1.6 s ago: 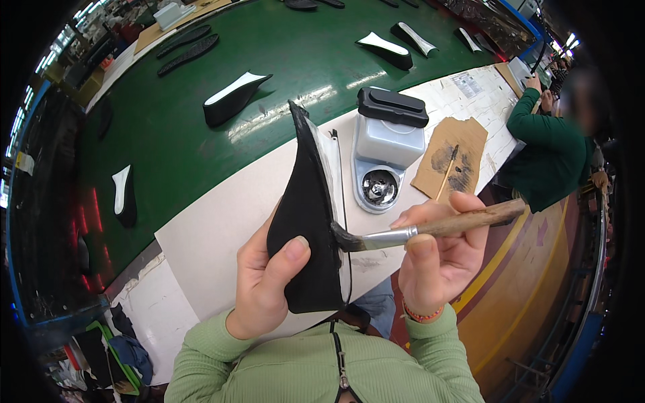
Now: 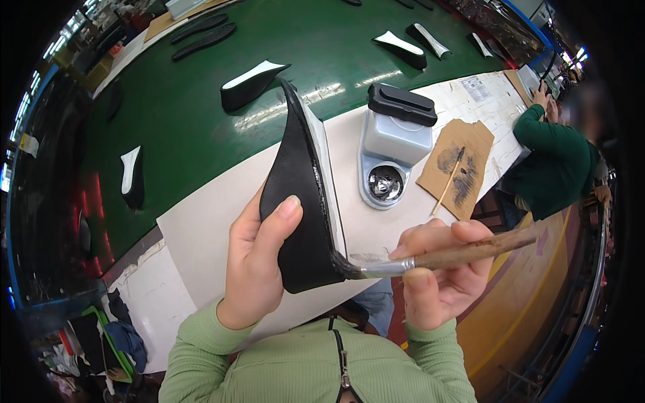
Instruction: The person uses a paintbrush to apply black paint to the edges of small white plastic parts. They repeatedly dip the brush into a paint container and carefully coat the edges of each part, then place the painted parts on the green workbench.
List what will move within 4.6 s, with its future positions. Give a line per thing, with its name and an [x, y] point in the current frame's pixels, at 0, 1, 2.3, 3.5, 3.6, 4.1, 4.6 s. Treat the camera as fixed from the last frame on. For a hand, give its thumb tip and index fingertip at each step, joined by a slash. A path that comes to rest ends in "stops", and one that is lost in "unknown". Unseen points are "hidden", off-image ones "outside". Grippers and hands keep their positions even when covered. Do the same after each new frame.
wooden-handled paintbrush: [435, 260] [433, 291] [441, 169] [428, 181] [450, 187] [459, 212] [468, 220]
black and white wedge heel: [305, 201] [317, 229] [271, 233] [296, 231] [294, 231] [290, 229] [288, 230]
left hand: [289, 202]/[303, 172] [300, 206]/[326, 207] [232, 227]/[257, 207] [319, 277]/[275, 165] [320, 277]/[273, 171] [323, 263]/[267, 173] [319, 268]/[258, 163]
right hand: [402, 276]/[459, 219] [375, 306]/[428, 268] [430, 175]/[447, 147] [430, 192]/[453, 129] [447, 200]/[480, 139] [468, 227]/[494, 143] [449, 244]/[508, 156]

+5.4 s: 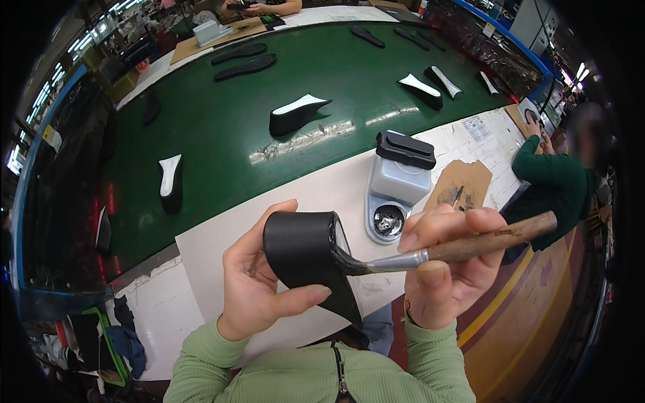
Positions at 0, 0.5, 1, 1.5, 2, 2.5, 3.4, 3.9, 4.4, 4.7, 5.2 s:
wooden-handled paintbrush: [445, 253] [446, 257] [443, 263] [442, 269] [440, 217] [422, 211] [441, 239] [431, 237] [429, 242] [430, 245] [429, 258]
black and white wedge heel: [310, 256] [312, 255] [309, 253] [307, 251] [300, 263] [302, 257] [328, 260] [319, 247] [313, 240] [310, 236] [302, 231]
left hand: [326, 293]/[294, 201] [324, 288]/[296, 204] [322, 281]/[298, 202] [319, 273]/[297, 198] [272, 224]/[298, 221] [279, 243]/[300, 238] [324, 291]/[325, 233] [322, 281]/[311, 221] [317, 279]/[306, 213] [315, 276]/[302, 210] [308, 268]/[294, 204]
right hand: [418, 276]/[480, 202] [401, 279]/[470, 217] [398, 281]/[464, 223] [397, 285]/[454, 234] [431, 222]/[444, 198] [408, 219]/[418, 201] [427, 246]/[475, 208] [417, 250]/[455, 198] [411, 254]/[450, 196] [410, 263]/[447, 202] [412, 279]/[443, 213]

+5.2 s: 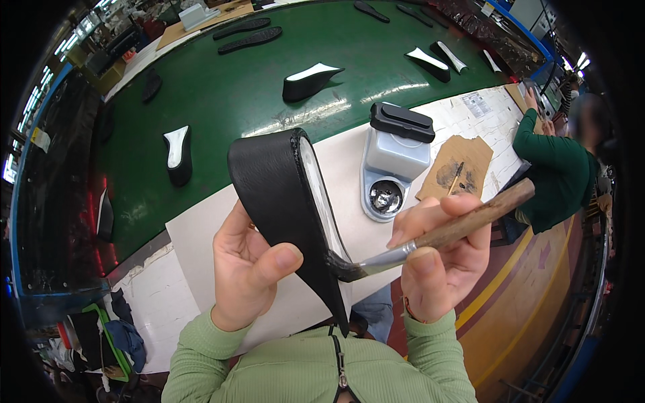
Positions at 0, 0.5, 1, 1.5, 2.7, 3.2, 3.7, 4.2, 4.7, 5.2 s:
wooden-handled paintbrush: [433, 240] [432, 254] [437, 270] [439, 239] [446, 291] [444, 266] [446, 300] [426, 350] [448, 216] [367, 325]
black and white wedge heel: [289, 210] [283, 207] [283, 202] [281, 201] [282, 206] [288, 208] [285, 205] [284, 202] [312, 239] [290, 224]
left hand: [295, 252]/[281, 181] [283, 239]/[271, 177] [277, 219]/[266, 170] [274, 212]/[261, 162] [272, 205]/[260, 159] [270, 202]/[264, 162] [270, 201]/[265, 159] [261, 192]/[265, 161] [267, 203]/[301, 177] [248, 200]/[290, 171]
right hand: [415, 263]/[448, 188] [406, 275]/[449, 205] [403, 292]/[452, 229] [425, 256]/[460, 188] [405, 302]/[469, 249] [401, 285]/[462, 227] [388, 309]/[456, 274] [379, 342]/[432, 346] [414, 240]/[467, 184] [337, 314]/[350, 323]

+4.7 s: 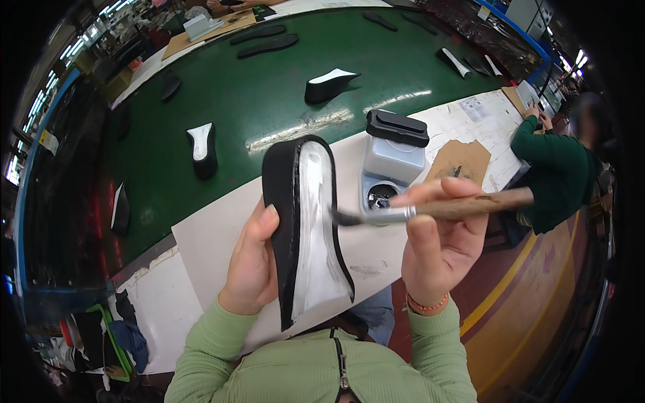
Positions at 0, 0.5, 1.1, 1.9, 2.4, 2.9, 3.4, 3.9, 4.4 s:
wooden-handled paintbrush: [433, 210] [359, 314] [369, 236] [358, 330] [451, 221] [429, 230] stops
black and white wedge heel: [305, 230] [279, 218] [299, 235] [284, 217] [264, 94] [352, 81] [362, 98] stops
left hand: [267, 202]/[300, 181] [250, 200]/[290, 175] [273, 214]/[315, 195] [247, 190]/[295, 166] [250, 147]/[249, 115] [345, 100]/[324, 86] [352, 124]/[336, 102] [243, 137]/[233, 123] [209, 149]/[203, 153]
right hand: [402, 234]/[450, 179] [331, 305]/[341, 310] [369, 250]/[380, 194] [339, 326]/[353, 336] [454, 224]/[458, 208] [436, 231]/[437, 218] stops

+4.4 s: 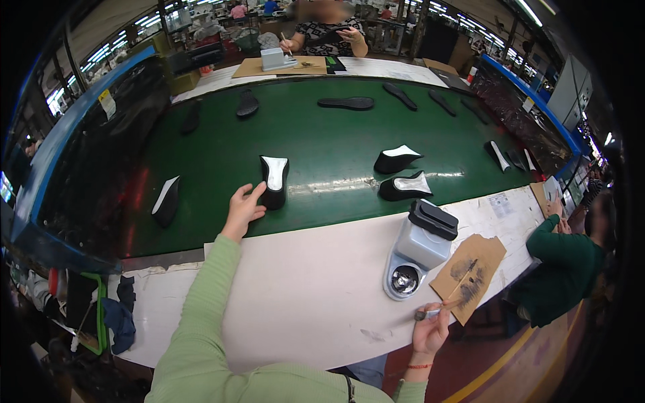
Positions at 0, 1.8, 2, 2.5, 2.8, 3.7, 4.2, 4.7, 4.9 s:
wooden-handled paintbrush: [435, 311] [442, 315] [442, 325] [461, 293] [466, 296] [463, 313] [467, 312] [463, 321] [461, 321]
black and white wedge heel: [274, 181] [357, 324] [357, 325] [360, 334] [362, 336] [366, 327] [369, 327] [373, 323] [374, 321]
left hand: [262, 185]/[252, 186] [349, 331]/[368, 276] [345, 339]/[369, 283] [344, 351]/[380, 305] [343, 356]/[384, 305] [356, 343]/[390, 288] [358, 343]/[391, 288] [363, 341]/[392, 284] [365, 341]/[393, 280]
right hand: [443, 311]/[446, 300] [415, 314]/[474, 299] [412, 326]/[471, 303] [458, 297]/[493, 265] [464, 298]/[500, 263] [437, 314]/[501, 299] [441, 313]/[506, 302] [431, 321]/[497, 309] [428, 334]/[496, 304]

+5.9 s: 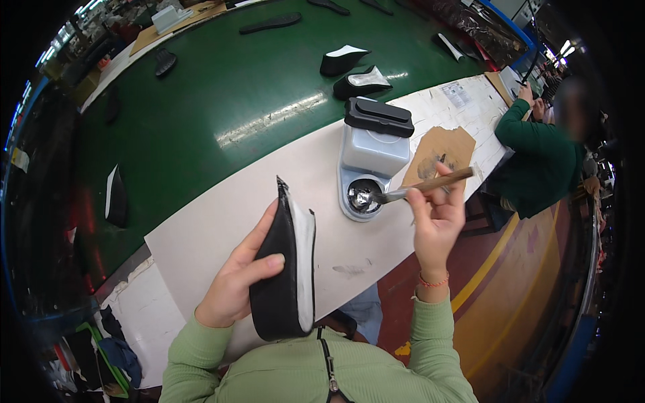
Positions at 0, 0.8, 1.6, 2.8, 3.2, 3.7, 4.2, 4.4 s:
wooden-handled paintbrush: [421, 186] [396, 201] [448, 235] [450, 255] [450, 259] [445, 259] [455, 235] [452, 239]
black and white wedge heel: [285, 267] [304, 274] [313, 296] [320, 291] [319, 286] [316, 280] [316, 284] [316, 285]
left hand: [283, 261]/[279, 203] [304, 276]/[299, 208] [319, 303]/[327, 229] [323, 303]/[323, 214] [324, 297]/[320, 208] [318, 289]/[305, 198] unknown
right hand: [414, 190]/[437, 167] [398, 205]/[405, 167] [405, 246]/[497, 200] [395, 265]/[500, 216] [392, 267]/[499, 219] [405, 269]/[495, 201] [412, 255]/[513, 174] [422, 275]/[503, 173]

